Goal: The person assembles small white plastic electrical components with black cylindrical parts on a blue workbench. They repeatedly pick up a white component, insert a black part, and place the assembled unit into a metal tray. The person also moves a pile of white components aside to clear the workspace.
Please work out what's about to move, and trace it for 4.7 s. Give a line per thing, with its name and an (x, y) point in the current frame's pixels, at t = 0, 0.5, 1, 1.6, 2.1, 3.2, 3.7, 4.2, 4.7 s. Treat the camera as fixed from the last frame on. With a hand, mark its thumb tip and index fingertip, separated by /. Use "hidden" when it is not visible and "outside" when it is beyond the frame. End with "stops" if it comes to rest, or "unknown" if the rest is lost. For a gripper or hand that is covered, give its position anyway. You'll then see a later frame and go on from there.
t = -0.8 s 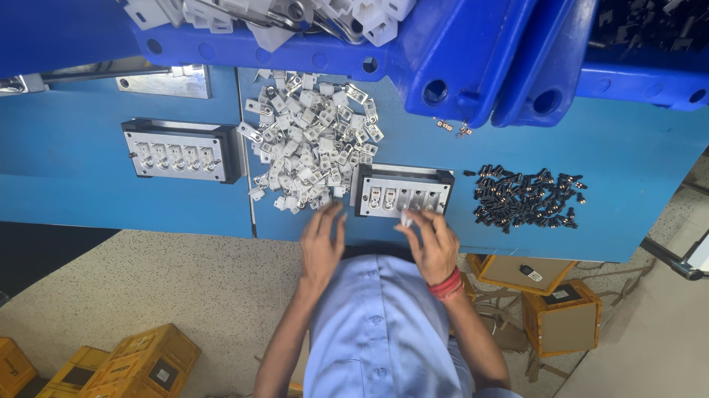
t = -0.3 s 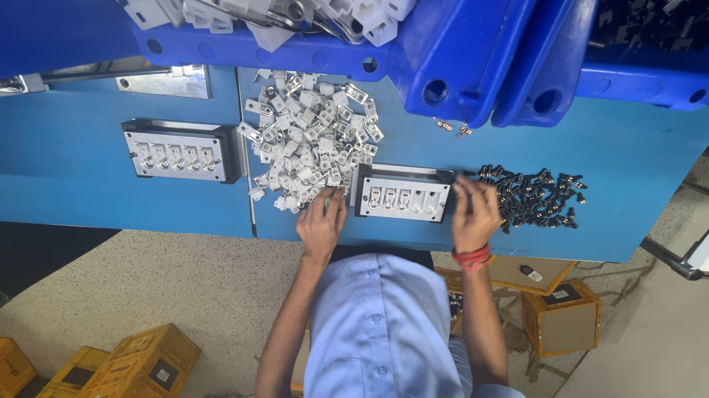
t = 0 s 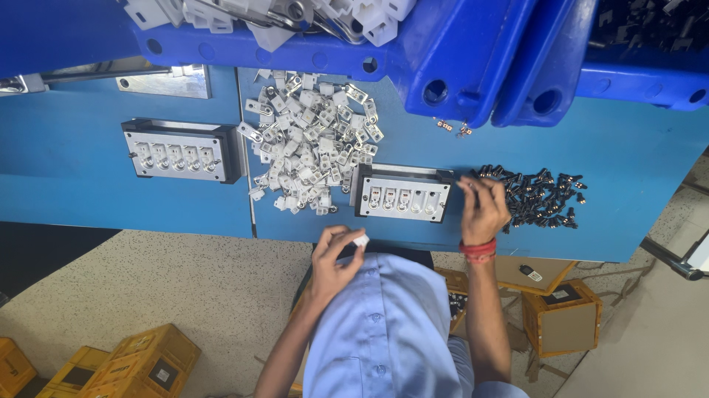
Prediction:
white plastic component: (361, 240) (363, 246) (367, 254) (371, 254) (368, 255) (419, 201) stops
white plastic component: (322, 210) (322, 210) (322, 210) (322, 210) (322, 210) (324, 212) (361, 244) (380, 252) (381, 262)
small black cylindrical part: (468, 175) (466, 177) (378, 256) (378, 253) hidden hidden hidden hidden hidden
small black cylindrical part: hidden hidden hidden hidden hidden hidden (459, 202) (456, 212) (388, 261)
thin black hand tool: hidden hidden hidden hidden (395, 283) (473, 222) (480, 214) (471, 228) hidden
left hand: (359, 245)/(359, 228) (368, 255)/(371, 236) (369, 258)/(374, 242) (375, 258)/(377, 243) (375, 265)/(378, 243) (329, 218)/(314, 216) (364, 253)/(363, 239) (382, 260)/(389, 241) (386, 267)/(394, 246)
right hand: (463, 181)/(468, 175) (464, 179)/(474, 172) (375, 262)/(382, 251) (388, 259)/(388, 248) (393, 297)/(388, 285) (457, 203)/(463, 196) (462, 201)/(477, 196) (454, 217)/(462, 212) (393, 269)/(393, 256)

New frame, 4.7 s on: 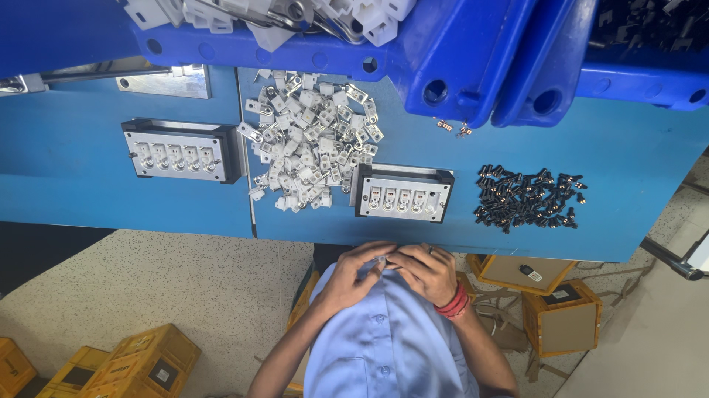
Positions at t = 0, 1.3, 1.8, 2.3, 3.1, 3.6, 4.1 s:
white plastic component: (404, 200) (404, 200) (404, 200) (404, 200) (215, 179) (99, 167) (99, 168)
white plastic component: (419, 201) (419, 201) (419, 201) (419, 201) (231, 182) (109, 169) (109, 170)
white plastic component: (381, 261) (377, 252) (379, 250) (424, 227) (229, 192) (119, 172) (119, 173)
slotted metal tray: (403, 199) (403, 199) (403, 199) (403, 199) (287, 224) (103, 166) (104, 167)
thin black hand tool: hidden (401, 283) (406, 278) (439, 239) (442, 231) hidden hidden
left hand: (385, 267)/(394, 245) (381, 261)/(389, 242) (384, 261)/(391, 242) (402, 268)/(401, 224) (271, 232)/(271, 213) (89, 175)/(100, 161) (155, 214)/(158, 209)
right hand: (392, 269)/(393, 256) (401, 298)/(396, 286) (400, 286)/(397, 276) (417, 236)/(428, 219) (439, 219)/(449, 210) (438, 218)/(455, 205) (432, 226)/(454, 214)

